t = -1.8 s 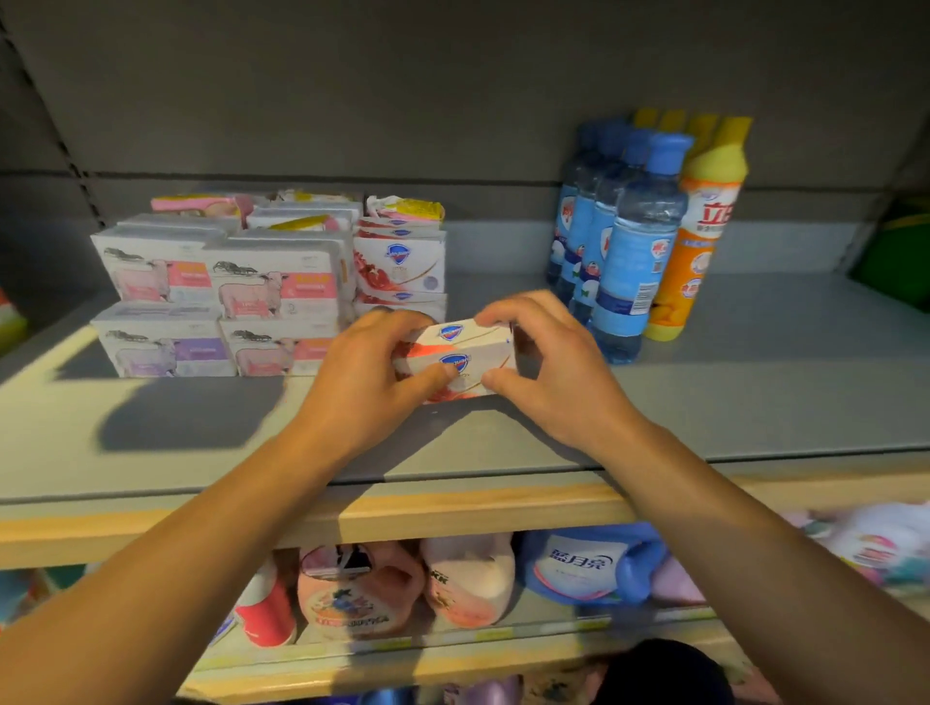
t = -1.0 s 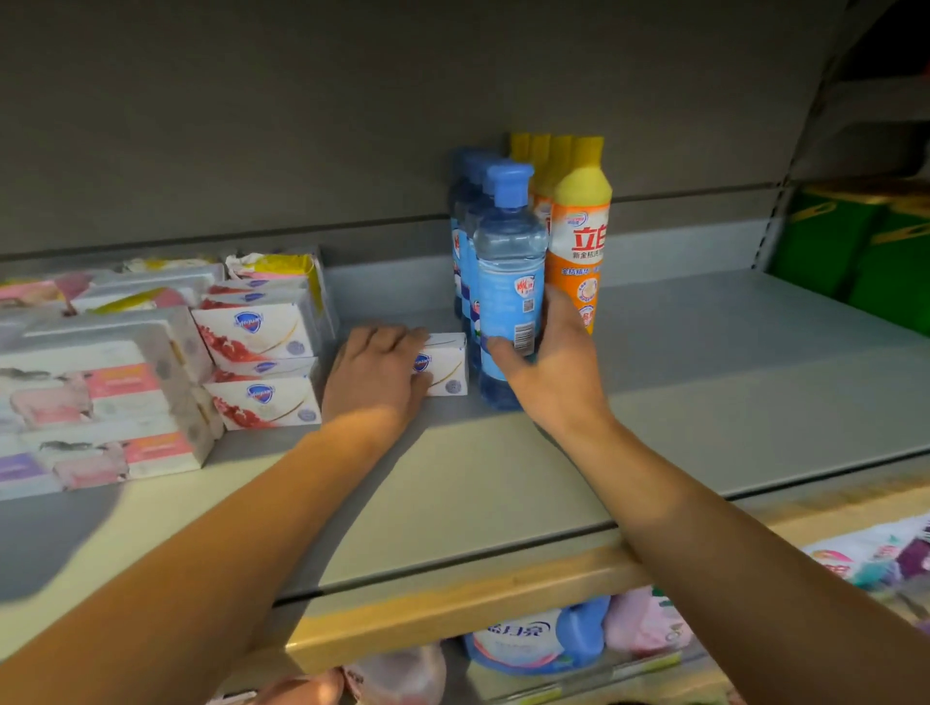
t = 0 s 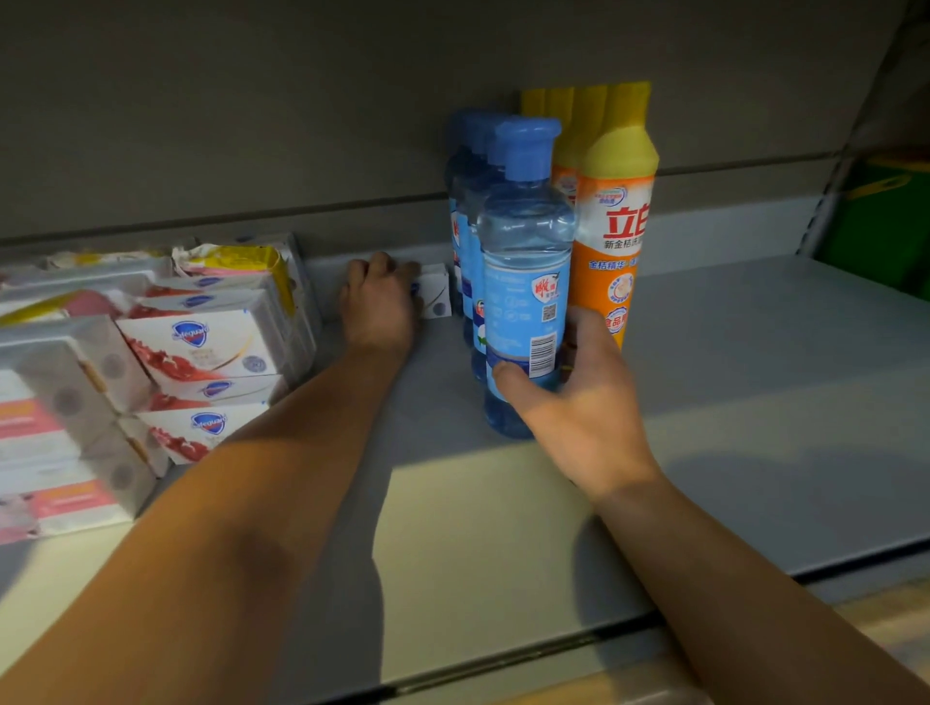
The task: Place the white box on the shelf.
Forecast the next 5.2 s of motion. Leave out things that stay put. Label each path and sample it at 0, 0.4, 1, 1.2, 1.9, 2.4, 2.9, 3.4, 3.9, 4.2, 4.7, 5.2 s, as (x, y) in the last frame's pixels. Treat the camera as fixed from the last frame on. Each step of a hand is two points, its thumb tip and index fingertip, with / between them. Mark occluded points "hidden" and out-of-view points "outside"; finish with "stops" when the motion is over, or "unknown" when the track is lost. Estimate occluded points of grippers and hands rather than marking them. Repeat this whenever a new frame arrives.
white pomegranate soap box: (203, 429) (203, 429) (203, 429) (203, 429) (200, 442) (108, 492) (107, 500) (172, 482) (135, 463) (169, 491) (365, 457) (395, 371)
left hand: (412, 298)/(410, 267) (416, 299)/(413, 268) (378, 327)/(377, 290) (236, 404)/(254, 368) (83, 499)/(103, 479) (63, 497)/(67, 439) outside/(94, 516) (111, 519)/(129, 472) (95, 510)/(51, 433) (121, 525)/(105, 446) (337, 459)/(328, 400) (384, 371)/(372, 329)
right hand: (499, 368)/(535, 324) (496, 367)/(536, 322) (544, 343)/(617, 270) (441, 371)/(477, 299) (266, 423)/(252, 398) (184, 455)/(170, 410) (185, 436)/(184, 461) (215, 411)/(202, 407) (207, 472)/(170, 392) (232, 498)/(202, 418) (488, 462)/(506, 401) (542, 469)/(572, 417)

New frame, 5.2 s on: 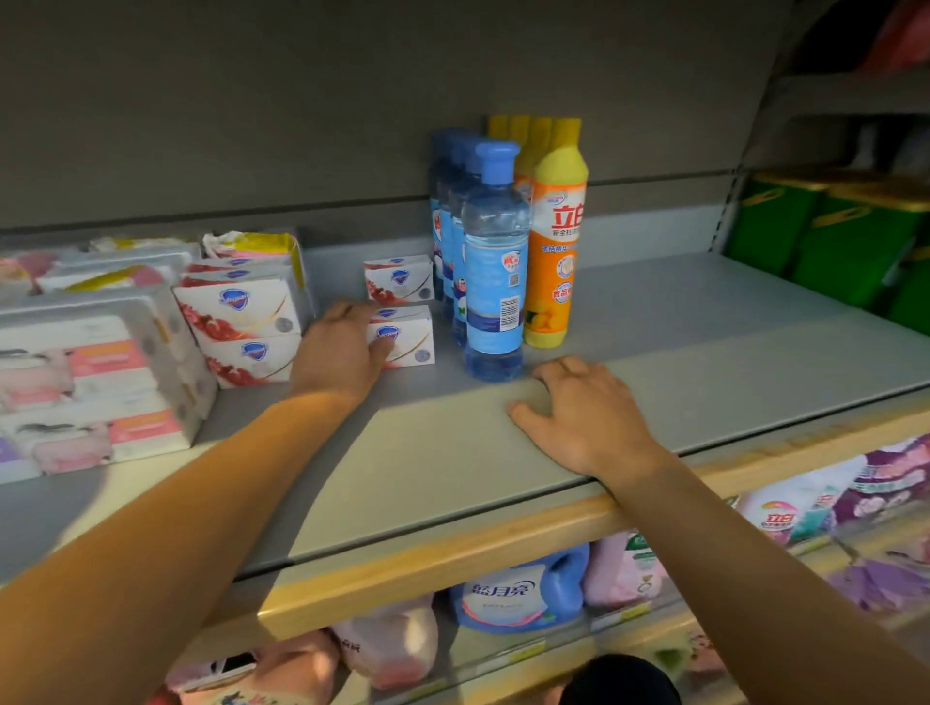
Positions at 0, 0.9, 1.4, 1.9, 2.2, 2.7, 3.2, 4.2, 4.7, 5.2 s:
white pomegranate soap box: (392, 337) (404, 290) (396, 284) stops
white pomegranate soap box: (238, 308) (238, 308) (238, 308) (238, 308) (238, 308) (248, 318) (218, 419) (246, 422) (252, 398) (338, 400)
left hand: (384, 336)/(372, 303) (398, 287)/(391, 260) (411, 307)/(402, 282) (195, 397)/(217, 381) (148, 407)/(163, 408) (155, 407)/(173, 410) (173, 419)/(183, 398) (168, 400)/(189, 395) (200, 428)/(179, 381) (309, 414)/(302, 369)
right hand: (511, 399)/(532, 367) (511, 400)/(533, 378) (513, 401)/(532, 373) (350, 392)/(357, 349) (260, 324)/(262, 255) (280, 324)/(263, 276) (248, 475)/(250, 374) (276, 431)/(261, 354) (295, 420)/(266, 355) (371, 415)/(354, 350)

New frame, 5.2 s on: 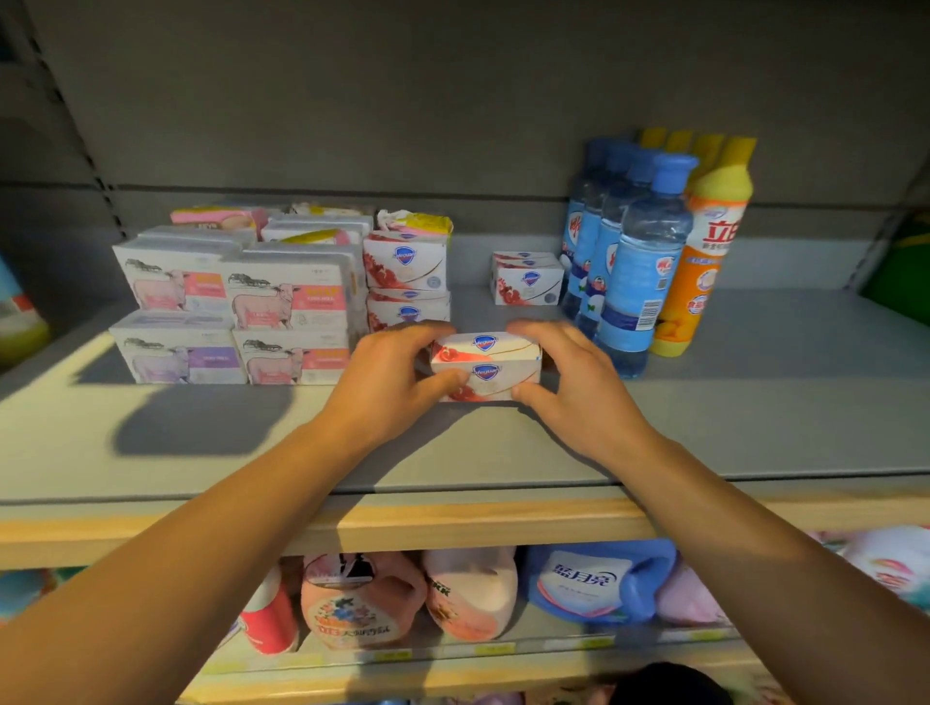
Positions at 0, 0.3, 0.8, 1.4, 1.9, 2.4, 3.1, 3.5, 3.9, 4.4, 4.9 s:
white pomegranate soap box: (485, 366) (506, 346) (523, 309) (532, 293) stops
white pomegranate soap box: (408, 313) (408, 313) (408, 313) (408, 313) (408, 313) (408, 313) (449, 352) (425, 360) (441, 362) (444, 364) (446, 342)
left hand: (466, 373)/(461, 335) (486, 340)/(477, 314) (519, 307)/(515, 279) (531, 290)/(529, 265) (482, 344)/(495, 331) (370, 351)/(389, 349) (389, 334)/(387, 331) (386, 335)/(392, 344) (390, 324)/(394, 386) (399, 339)/(394, 318) (412, 352)/(396, 302)
right hand: (513, 385)/(508, 325) (567, 399)/(576, 356) (571, 406)/(576, 377) (569, 404)/(573, 375) (568, 407)/(573, 383) (443, 325)/(448, 292) (468, 332)/(471, 316) (441, 397)/(448, 324) (480, 325)/(462, 363) (464, 370)/(468, 306) (468, 365)/(472, 308)

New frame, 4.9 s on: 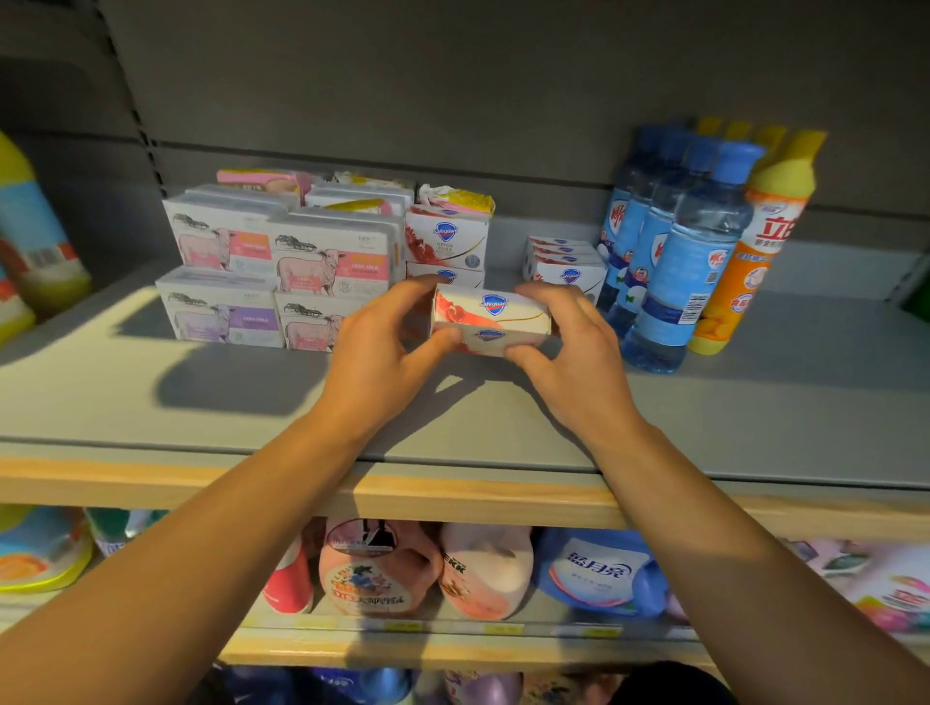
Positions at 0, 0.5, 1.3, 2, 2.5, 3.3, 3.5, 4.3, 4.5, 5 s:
white pomegranate soap box: (490, 320) (508, 353) (572, 293) (578, 288) stops
white pomegranate soap box: (445, 238) (445, 238) (445, 238) (445, 238) (445, 238) (448, 242) (469, 233) (418, 350) (428, 340) (429, 340)
left hand: (456, 328)/(444, 276) (491, 347)/(492, 302) (558, 285)/(558, 261) (562, 295)/(562, 258) (414, 338)/(426, 328) (366, 319)/(373, 325) (369, 320)/(374, 324) (367, 300)/(390, 335) (368, 296)/(398, 351) (392, 330)/(389, 300)
right hand: (508, 345)/(517, 288) (604, 397)/(616, 359) (625, 403)/(631, 381) (621, 404)/(632, 377) (532, 358)/(539, 330) (473, 241)/(472, 215) (499, 238)/(502, 213) (447, 364)/(454, 324) (468, 333)/(452, 348) (465, 353)/(471, 301)

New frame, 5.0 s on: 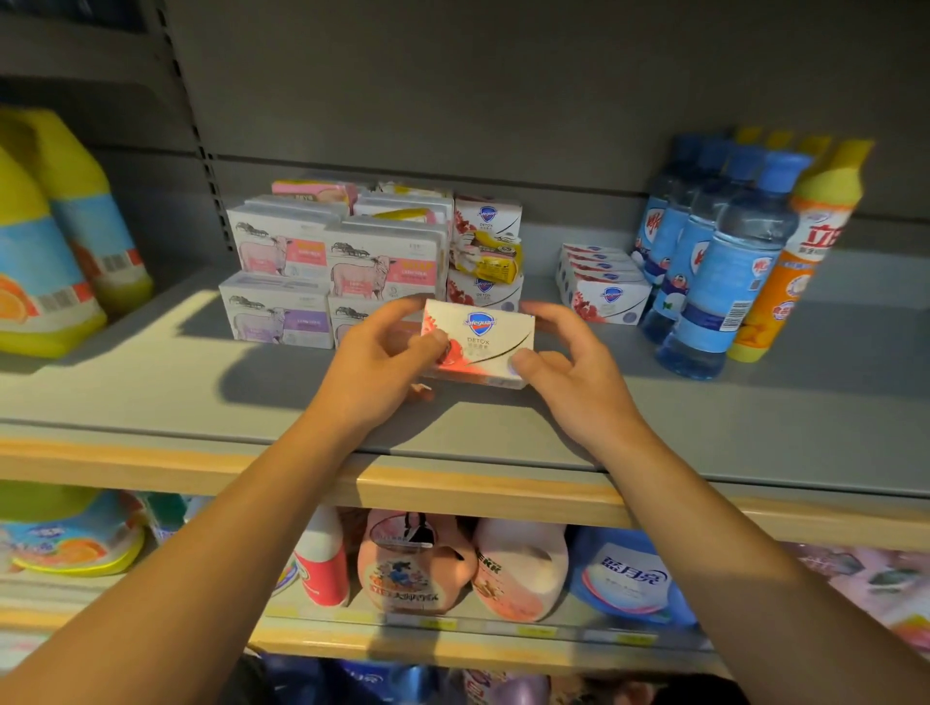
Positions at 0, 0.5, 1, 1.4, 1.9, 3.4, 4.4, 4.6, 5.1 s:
white pomegranate soap box: (477, 343) (489, 333) (520, 374) (577, 343) (610, 316) (619, 311) stops
yellow soap packet: (485, 257) (485, 257) (485, 257) (485, 257) (485, 257) (485, 257) (487, 349) (499, 353) (571, 361)
left hand: (442, 333)/(438, 304) (447, 357)/(445, 294) (496, 372)/(495, 334) (557, 337)/(551, 307) (595, 306)/(587, 277) (424, 325)/(435, 328) (466, 348)/(468, 339) (477, 362)/(487, 325) (502, 350)/(504, 328)
right hand: (511, 356)/(517, 306) (519, 358)/(526, 298) (558, 396)/(571, 330) (677, 407)/(688, 382) (676, 408)/(685, 383) (488, 291)/(512, 243) (488, 398)/(508, 298) (504, 380)/(514, 322) (587, 372)/(599, 328)

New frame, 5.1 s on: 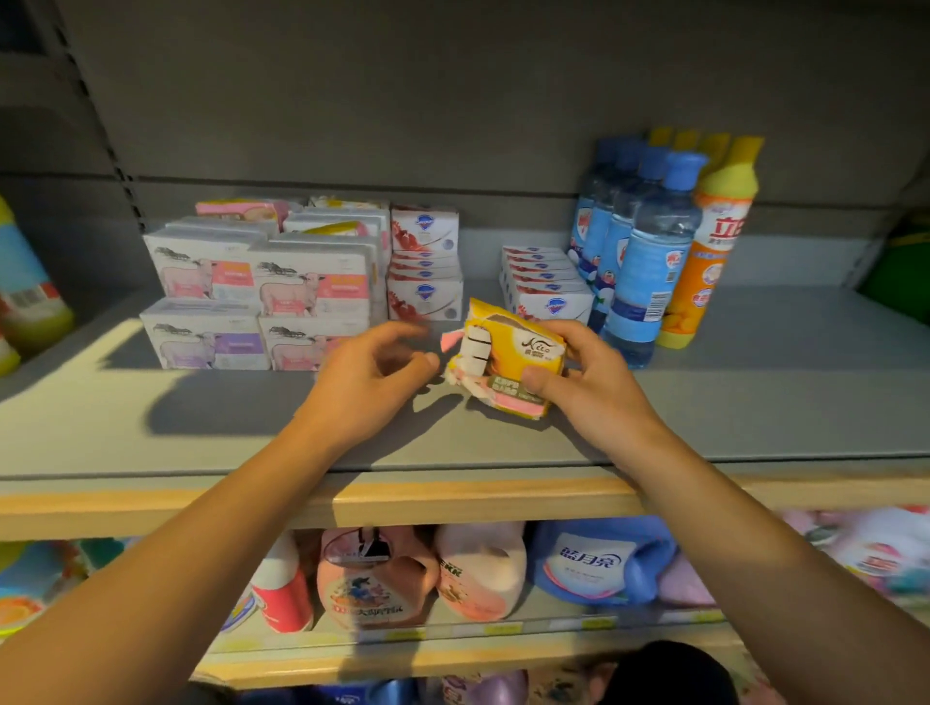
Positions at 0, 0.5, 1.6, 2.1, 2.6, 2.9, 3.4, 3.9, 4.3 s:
yellow soap packet: (506, 362) (818, 380) (832, 375) stops
white pomegranate soap box: (424, 298) (424, 298) (424, 298) (424, 298) (433, 311) (422, 362) (444, 366) (450, 362) (458, 351)
left hand: (434, 357)/(436, 336) (621, 408)/(609, 371) (541, 394)/(536, 364) (340, 351)/(344, 351) (334, 343)/(336, 340) (385, 353)/(385, 334) (389, 319)/(421, 364) (414, 343)/(417, 349) (423, 370)/(425, 322)
right hand: (519, 372)/(526, 329) (840, 371)/(864, 362) (631, 370)/(635, 331) (422, 309)/(438, 261) (454, 308)/(456, 281) (455, 350)/(452, 325) (478, 353)/(471, 353) (484, 372)/(482, 325) (495, 369)/(495, 319)

